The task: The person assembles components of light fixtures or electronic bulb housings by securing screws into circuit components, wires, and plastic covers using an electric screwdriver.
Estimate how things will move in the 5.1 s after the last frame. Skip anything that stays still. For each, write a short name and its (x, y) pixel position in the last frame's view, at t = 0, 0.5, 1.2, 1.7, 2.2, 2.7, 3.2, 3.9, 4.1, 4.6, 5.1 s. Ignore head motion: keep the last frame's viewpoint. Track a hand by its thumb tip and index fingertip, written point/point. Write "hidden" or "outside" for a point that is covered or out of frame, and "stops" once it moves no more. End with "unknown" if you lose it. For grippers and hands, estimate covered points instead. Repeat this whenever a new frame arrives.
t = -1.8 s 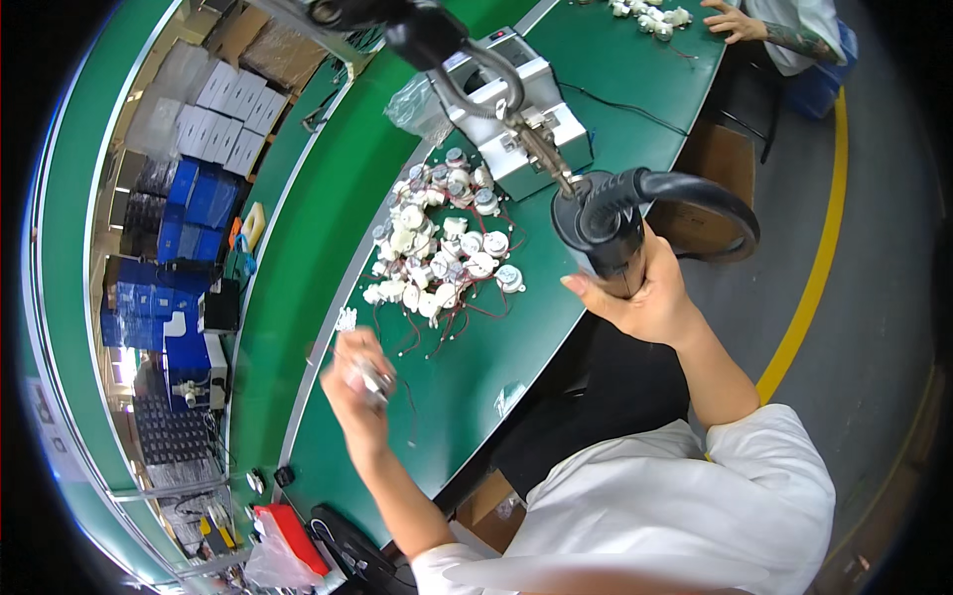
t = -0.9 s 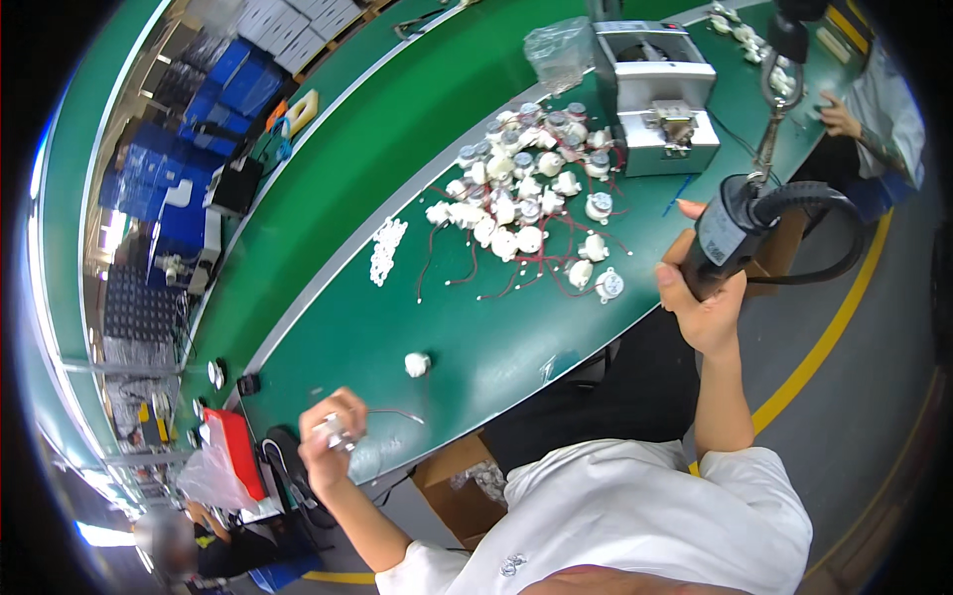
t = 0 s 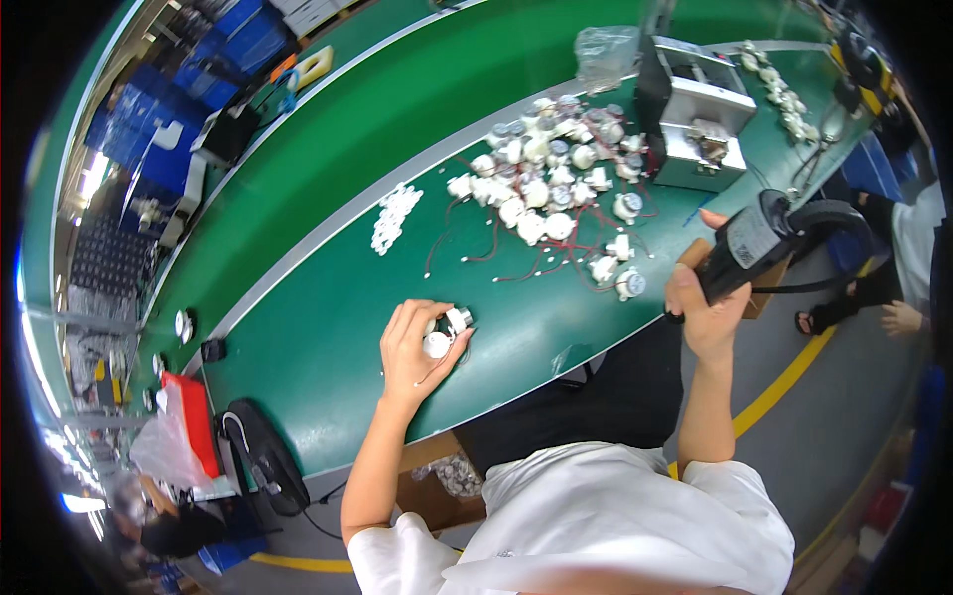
black electric screwdriver: (742, 248) (799, 130) (754, 94) (627, 181) (571, 237) (534, 207) (839, 340) (674, 311) (670, 297) hidden hidden
bunch of white wired motor parts: (445, 333) (517, 303) (525, 307) (545, 304) (600, 279) (656, 253) (708, 227) (705, 77) (760, 111) stops
left hand: (465, 332)/(446, 309) (539, 310)/(528, 287) (551, 312)/(550, 284) (566, 310)/(561, 288) (548, 314)/(545, 297) (556, 301)/(547, 276) (732, 231)/(721, 209) (724, 84)/(714, 39) (813, 125)/(821, 115) (750, 136)/(746, 147) (579, 74)/(590, 89)
right hand: (671, 269)/(697, 212) (755, 131)/(782, 99) (706, 110)/(731, 103) (547, 248)/(571, 179) (514, 293)/(531, 219) (516, 271)/(536, 192) (776, 363)/(810, 299) (693, 337)/(736, 277) (698, 347)/(719, 296) (729, 401)/(729, 403) (727, 443)/(738, 447)

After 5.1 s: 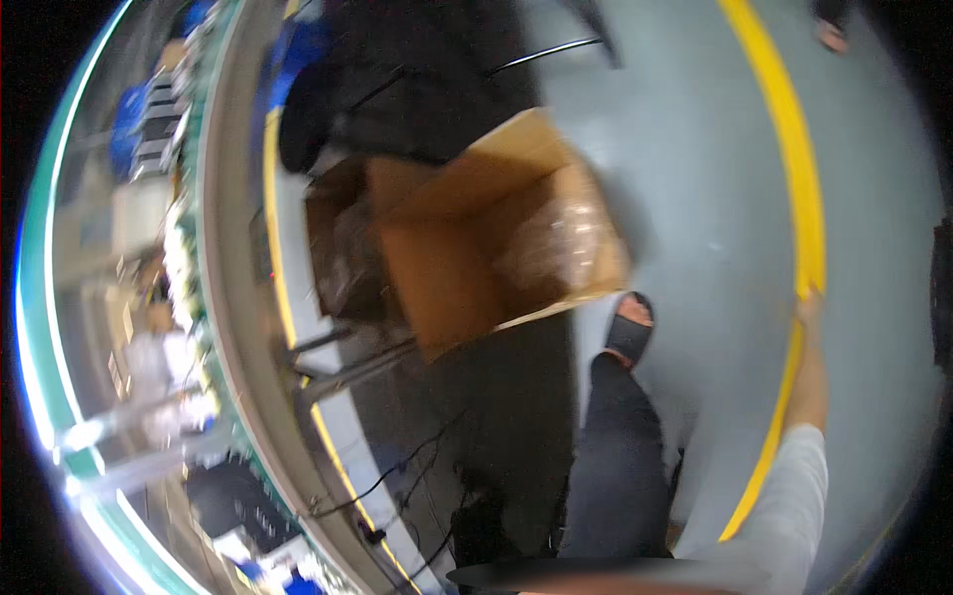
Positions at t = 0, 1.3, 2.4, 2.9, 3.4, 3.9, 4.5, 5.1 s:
black electric screwdriver: hidden outside outside outside outside outside outside (178, 571)
left hand: (237, 531)/(247, 514) (389, 592)/(366, 588) (377, 594)/(363, 580) outside/(331, 582) (391, 582)/(337, 568) (395, 589)/(370, 576) (398, 594)/(370, 585) outside/(374, 583)
right hand: (796, 289)/(810, 277) (385, 593)/(342, 585) (393, 587)/outside (387, 589)/(366, 582) (406, 594)/(328, 582) (189, 527)/(125, 510) (203, 594)/(181, 583) (203, 557)/(172, 538)

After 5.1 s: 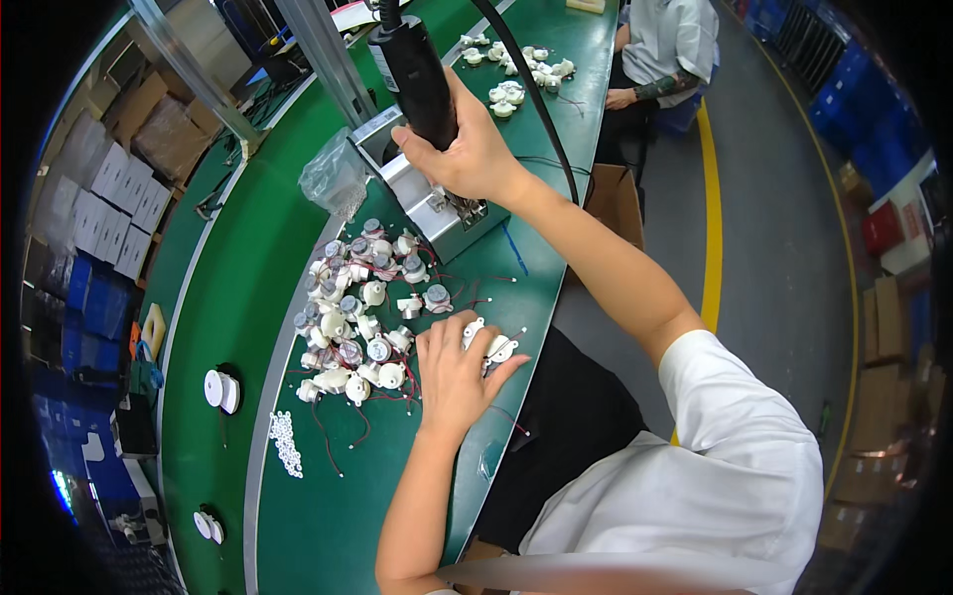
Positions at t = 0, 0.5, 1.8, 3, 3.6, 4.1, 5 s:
black electric screwdriver: (420, 86) (472, 161) (513, 143) (398, 238) (400, 227) (363, 181) (392, 219)
white wired motor part: (485, 364) (476, 356) (472, 361) stops
left hand: (519, 358)/(494, 332) (513, 347)/(488, 319) (508, 340)/(495, 314) (508, 348)/(496, 315) stops
right hand: (392, 140)/(404, 90) (434, 236)/(429, 157) (459, 199)/(465, 159) (391, 308)/(382, 255) (397, 311)/(369, 237) (400, 138)/(356, 160) (423, 167)/(353, 221)

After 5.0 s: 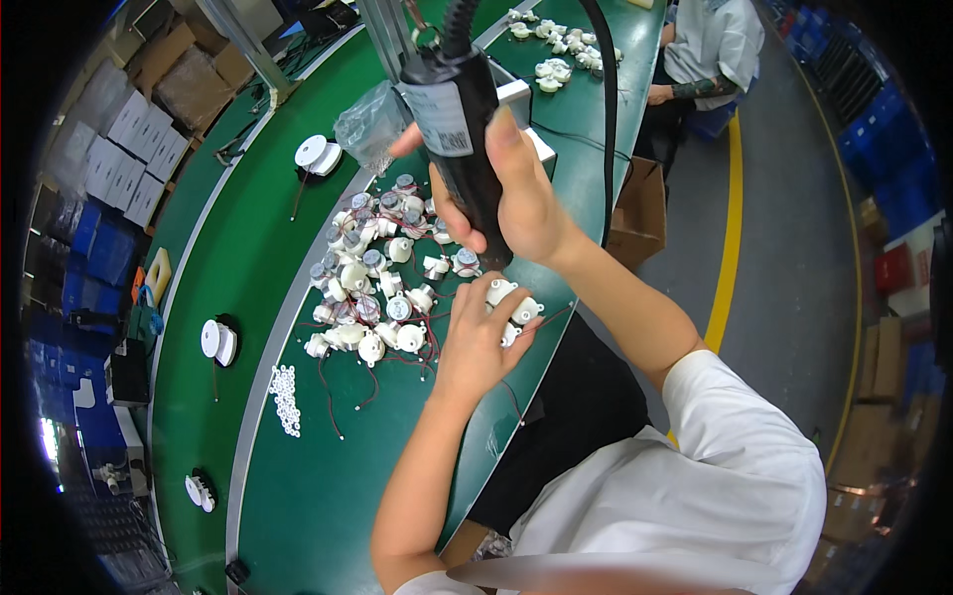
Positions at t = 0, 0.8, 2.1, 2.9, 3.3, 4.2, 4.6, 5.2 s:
black electric screwdriver: (462, 149) (482, 166) (473, 181) (459, 181) (463, 173) (458, 177) (460, 180) (459, 171)
right hand: (499, 104)/(400, 158) (532, 144)/(420, 173) (522, 180)/(430, 223) (500, 182)/(421, 210) (510, 153)/(395, 187) (517, 189)/(416, 205) (500, 169)/(399, 205) (501, 203)/(444, 214)

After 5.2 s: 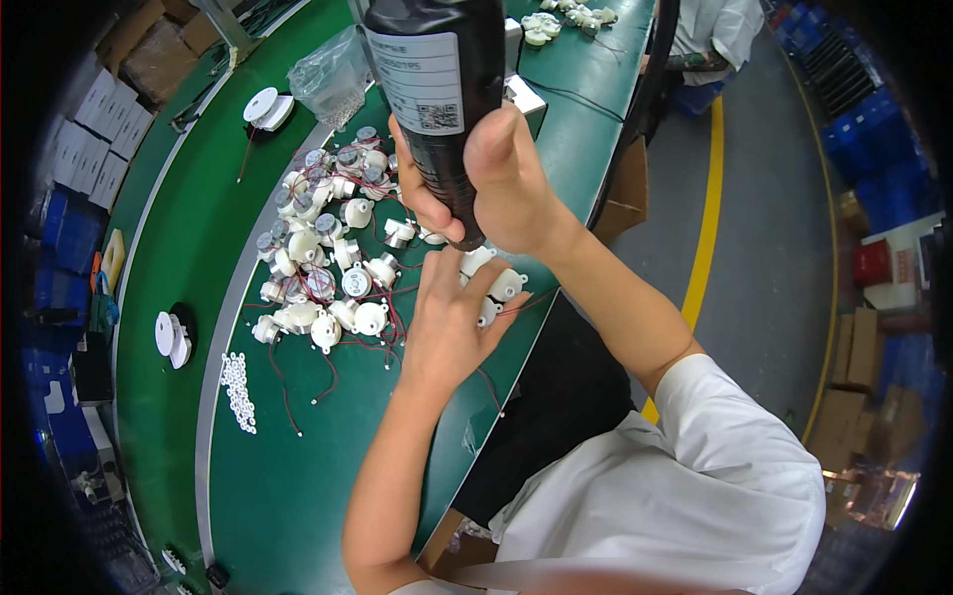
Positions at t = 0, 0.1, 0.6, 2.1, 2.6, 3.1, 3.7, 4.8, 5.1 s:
black electric screwdriver: (439, 97) (441, 99) (436, 162) outside outside outside (511, 5) (423, 93) (425, 92)
white wired motor part: (476, 262) (480, 262) (481, 265) (467, 258) (464, 251) (475, 247) (481, 241) stops
left hand: (520, 298)/(504, 264) (521, 298)/(505, 266) (517, 285)/(496, 255) (506, 289)/(483, 261) (506, 290)/(483, 262) (505, 292)/(480, 262) (506, 290)/(486, 259) stops
right hand: (501, 131)/(415, 159) (501, 124)/(411, 156) (431, 95)/(405, 155) outside outside outside (425, 56)/(437, 24) (361, 180)/(385, 154) (364, 187)/(391, 164)

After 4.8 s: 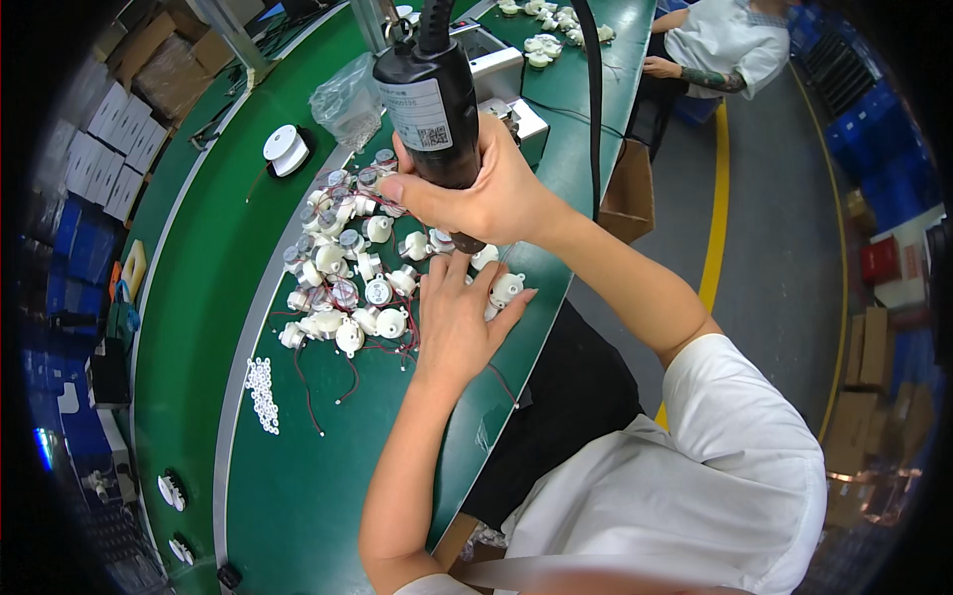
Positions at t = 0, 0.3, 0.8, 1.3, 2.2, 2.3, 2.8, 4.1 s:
black electric screwdriver: (435, 126) (437, 125) (502, 6) (453, 120) outside outside outside (460, 161)
white wired motor part: (484, 257) (490, 258) (503, 252) (503, 252) (503, 252) (503, 252) (503, 252) hidden
white wired motor part: hidden hidden (467, 285) (474, 271) (475, 268) (476, 269) (479, 269) hidden
left hand: (524, 296)/(498, 273) (527, 301)/(501, 273) (519, 308)/(501, 278) (516, 309)/(501, 273) (508, 304)/(498, 273) stops
right hand: (384, 205)/(404, 181) (386, 210)/(409, 189) (429, 27)/(457, 28) (396, 204)/(407, 169) outside outside (445, 23)/(463, 29) (408, 234)/(431, 209)

